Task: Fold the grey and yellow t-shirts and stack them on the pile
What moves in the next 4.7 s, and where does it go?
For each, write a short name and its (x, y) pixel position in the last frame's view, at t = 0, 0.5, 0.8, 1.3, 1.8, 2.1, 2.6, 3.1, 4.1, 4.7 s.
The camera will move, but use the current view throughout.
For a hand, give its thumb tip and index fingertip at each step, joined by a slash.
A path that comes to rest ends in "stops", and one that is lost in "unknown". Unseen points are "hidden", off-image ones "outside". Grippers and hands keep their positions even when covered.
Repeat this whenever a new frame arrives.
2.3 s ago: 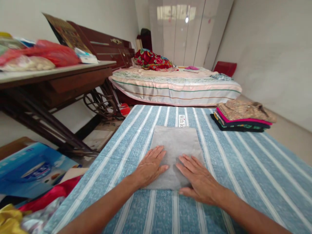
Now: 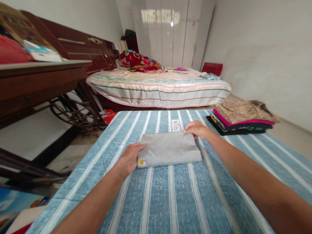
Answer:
grey t-shirt: (169, 149) (169, 149) (170, 150) (171, 149) (172, 149) (173, 149) (173, 150) (167, 150) (170, 150) outside
left hand: (148, 147)/(149, 143) (142, 149)/(142, 147) (141, 149)/(141, 145) (166, 147)/(163, 139) (170, 147)/(164, 138) (169, 146)/(162, 138) (164, 143)/(160, 137) (161, 144)/(158, 137) (151, 142)/(148, 140) outside
right hand: (183, 133)/(186, 132) (183, 131)/(186, 132) (185, 134)/(186, 130) (186, 134)/(185, 129) (187, 133)/(187, 129) (189, 133)/(189, 130) (191, 135)/(190, 132) (168, 151)/(172, 139) (191, 141)/(196, 136) outside

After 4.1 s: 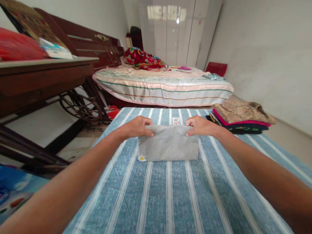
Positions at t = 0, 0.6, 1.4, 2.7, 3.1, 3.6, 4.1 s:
grey t-shirt: (169, 144) (174, 218) (174, 221) outside outside outside outside
left hand: (152, 136)/(149, 134) outside outside outside outside outside outside
right hand: (188, 137)/(192, 133) outside outside outside (140, 226)/outside (165, 211)/(159, 215) (227, 223)/(232, 218)

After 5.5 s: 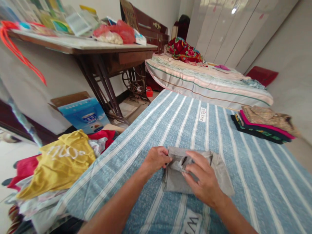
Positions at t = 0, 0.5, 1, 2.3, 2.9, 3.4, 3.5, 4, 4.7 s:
grey t-shirt: (188, 174) (193, 163) (190, 169) (194, 174) (195, 174) (195, 173) (194, 173) stops
left hand: (172, 159)/(170, 158) (173, 159)/(170, 164) (172, 156)/(167, 161) (170, 172)/(169, 173) (169, 177)/(168, 176) (173, 169)/(169, 172) (174, 159)/(170, 166) (173, 153)/(169, 154) (172, 153)/(170, 149)
right hand: (188, 171)/(186, 172) (189, 186)/(189, 189) (192, 158)/(192, 167) (198, 157)/(198, 158) (197, 157)/(194, 154) (197, 156)/(194, 152) stops

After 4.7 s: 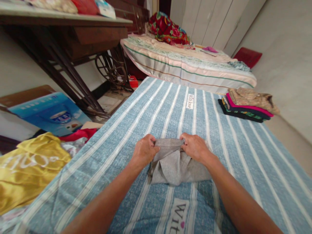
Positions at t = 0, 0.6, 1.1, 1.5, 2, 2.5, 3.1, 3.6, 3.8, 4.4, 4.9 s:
left hand: (157, 147)/(155, 143) (164, 154)/(166, 155) (168, 154)/(169, 154) (167, 156)/(170, 151) (164, 160)/(170, 152) (161, 162)/(162, 153) (159, 174)/(163, 154) (151, 164)/(153, 160) (155, 165)/(155, 163) (161, 152)/(159, 146) (160, 141)/(156, 145)
right hand: (184, 146)/(180, 141) (183, 146)/(180, 141) (195, 143)/(192, 143) (195, 159)/(191, 164) (197, 159)/(191, 163) (192, 161)/(182, 155) (177, 149)/(172, 154) (168, 144)/(170, 151) (165, 145)/(166, 148) (161, 146)/(163, 149) (201, 142)/(200, 142)

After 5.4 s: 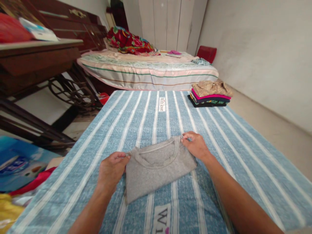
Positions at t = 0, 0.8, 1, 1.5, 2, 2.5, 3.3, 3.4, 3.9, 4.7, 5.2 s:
grey t-shirt: (159, 169) (159, 170) (162, 168) (162, 168) (163, 167) (163, 167) (161, 171) (159, 172) (154, 171) (151, 168) (151, 169)
left hand: (131, 156)/(128, 157) (137, 161)/(134, 155) (150, 167)/(150, 159) (154, 167)/(150, 157) (154, 167)/(151, 156) (154, 167)/(151, 156) (123, 170)/(125, 163) (119, 174)/(121, 171) (135, 164)/(135, 158) (132, 163)/(129, 154) (132, 162)/(129, 153)
right hand: (182, 140)/(182, 144) (182, 140)/(185, 146) (184, 138)/(186, 147) (183, 143)/(183, 147) (184, 138)/(184, 146) (183, 139)/(183, 143) (192, 153)/(190, 153) (190, 157)/(187, 156) (167, 174)/(168, 154) unknown

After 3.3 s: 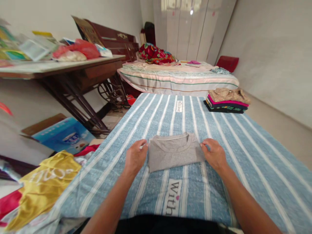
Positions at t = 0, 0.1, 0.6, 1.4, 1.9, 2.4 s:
grey t-shirt: (175, 154) (173, 154) (169, 154) (166, 152) stops
left hand: (148, 145)/(149, 143) (145, 148)/(146, 148) (156, 145)/(156, 141) (153, 144)/(151, 138) (153, 144)/(150, 138) (151, 143)/(148, 140)
right hand: (202, 144)/(201, 145) (200, 146)/(198, 146) (180, 157)/(182, 143) unknown

